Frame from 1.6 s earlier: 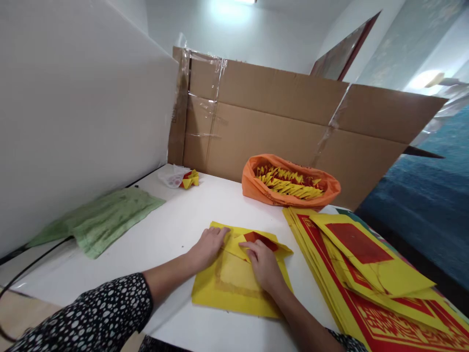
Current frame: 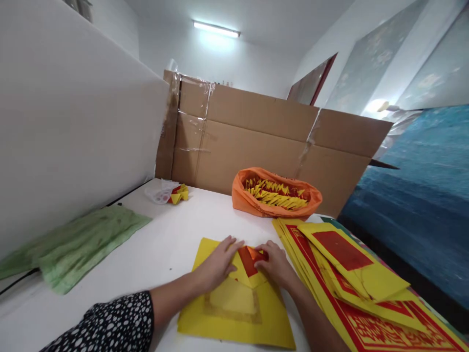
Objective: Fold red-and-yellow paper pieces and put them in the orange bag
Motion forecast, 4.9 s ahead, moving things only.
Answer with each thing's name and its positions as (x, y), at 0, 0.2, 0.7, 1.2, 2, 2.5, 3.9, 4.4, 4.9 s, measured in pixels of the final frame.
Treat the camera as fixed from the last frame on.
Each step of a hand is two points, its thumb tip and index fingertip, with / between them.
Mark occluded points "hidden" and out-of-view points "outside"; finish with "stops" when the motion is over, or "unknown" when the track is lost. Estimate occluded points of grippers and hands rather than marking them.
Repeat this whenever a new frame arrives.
red-and-yellow folded paper piece: (248, 262) (246, 249) (239, 261) (236, 258) (240, 260) (239, 260) (234, 272) (234, 260) (233, 256)
left hand: (231, 267)/(243, 244) (225, 253)/(238, 245) (235, 267)/(241, 267) (229, 254)/(233, 252) (230, 254)/(233, 257) (232, 253)/(237, 254) (225, 265)/(230, 267) (229, 281)/(240, 259) (234, 262)/(228, 264)
right hand: (257, 260)/(253, 252) (258, 254)/(253, 254) (254, 262)/(247, 260) (245, 271)/(240, 254) (251, 269)/(244, 259) (252, 271)/(243, 260) (241, 294)/(225, 278) (242, 277)/(238, 281) (238, 285)/(229, 274)

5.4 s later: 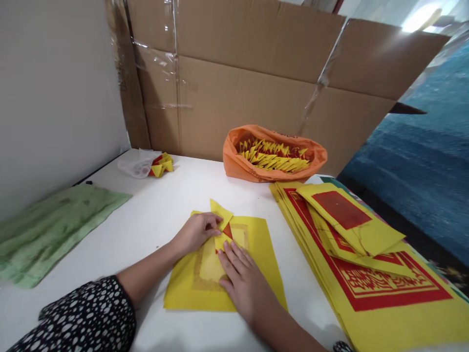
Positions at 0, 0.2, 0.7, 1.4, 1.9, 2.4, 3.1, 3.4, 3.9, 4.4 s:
red-and-yellow folded paper piece: (224, 229) (223, 229) (223, 230) (217, 227) (218, 223) (216, 225) (219, 224) (221, 235) (217, 253) (217, 256)
left hand: (221, 232)/(215, 235) (221, 232)/(215, 235) (224, 243)/(225, 225) (208, 220)/(200, 199) (215, 217)/(217, 224) unknown
right hand: (222, 277)/(217, 252) (222, 277)/(217, 252) (217, 279)/(216, 252) (219, 250)/(224, 215) (221, 242)/(230, 209) (218, 247)/(213, 235) (227, 227)/(230, 215) (228, 235)/(226, 217) (235, 272)/(211, 264) (228, 275)/(211, 274)

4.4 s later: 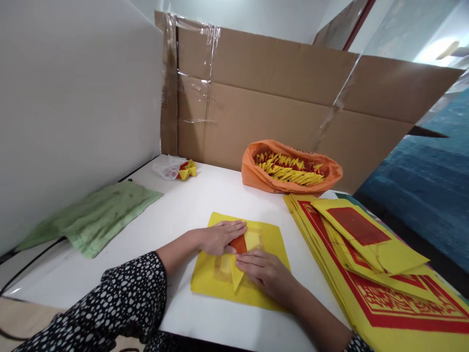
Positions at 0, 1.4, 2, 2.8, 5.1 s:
red-and-yellow folded paper piece: (237, 251) (238, 237) (240, 236) (240, 234) (233, 211)
left hand: (238, 254)/(250, 232) (236, 234)/(233, 237) (236, 233)/(232, 236) (236, 230)/(231, 233) (236, 210)/(236, 216)
right hand: (247, 269)/(232, 266) (227, 279)/(229, 253) (227, 283)/(229, 253) (225, 278)/(228, 250) (238, 221)/(240, 222)

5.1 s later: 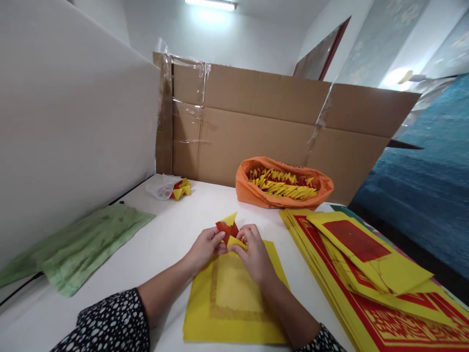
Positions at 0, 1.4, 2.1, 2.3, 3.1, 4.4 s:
yellow paper sheet with red square: (234, 286) (234, 286) (234, 286) (234, 286) (234, 286) (253, 297)
left hand: (232, 232)/(233, 237) (224, 253)/(233, 253) (226, 254)/(235, 255) (226, 254)/(234, 255) (230, 257)/(237, 241) (239, 314)/(235, 319)
right hand: (235, 243)/(237, 244) (244, 172)/(247, 168) (247, 180)/(250, 177) (253, 170)/(256, 176) (279, 338)/(265, 292) (285, 312)/(282, 315)

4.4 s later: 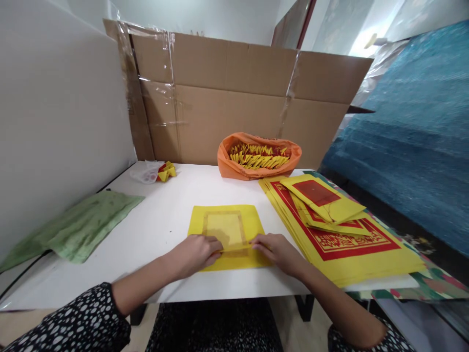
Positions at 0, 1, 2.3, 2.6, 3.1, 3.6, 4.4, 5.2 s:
yellow paper sheet with red square: (229, 240) (230, 229) (229, 232) (230, 232) (230, 233) (228, 228) (226, 221) (230, 222)
left hand: (220, 253)/(217, 257) (228, 229)/(232, 217) (229, 229)/(232, 218) (229, 229)/(233, 218) (229, 229)/(233, 217) (231, 241)/(232, 216) (205, 235)/(213, 230) (200, 223)/(202, 211)
right hand: (254, 246)/(252, 249) (243, 210)/(246, 214) (243, 209)/(247, 214) (243, 209)/(247, 214) (243, 209)/(247, 214) (222, 255)/(222, 227) (231, 233)/(229, 218) (224, 224)/(223, 216)

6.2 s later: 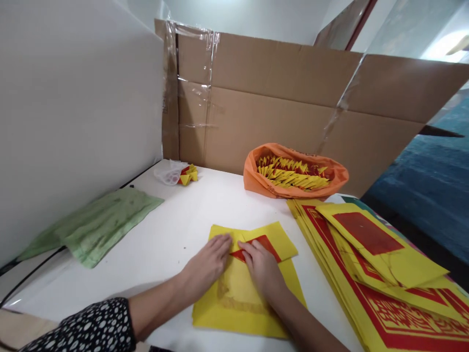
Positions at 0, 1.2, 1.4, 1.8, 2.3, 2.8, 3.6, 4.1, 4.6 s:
yellow paper sheet with red square: (254, 246) (257, 249) (261, 245) (262, 232) (251, 248) (256, 246) (258, 245) (258, 245) (261, 249)
left hand: (224, 259)/(235, 251) (243, 266)/(251, 243) (239, 250)/(252, 242) (234, 256)/(259, 256) (226, 260)/(241, 261) (227, 237)/(231, 230) (224, 233)/(234, 232) (233, 263)/(237, 248) (256, 294)/(262, 264)
right hand: (247, 250)/(239, 244) (272, 275)/(265, 270) (271, 277)/(258, 270) (271, 250)/(259, 233) (264, 248)/(258, 236) (249, 248)/(249, 243) (253, 248)/(243, 243) (251, 266)/(238, 255) (285, 271)/(281, 278)

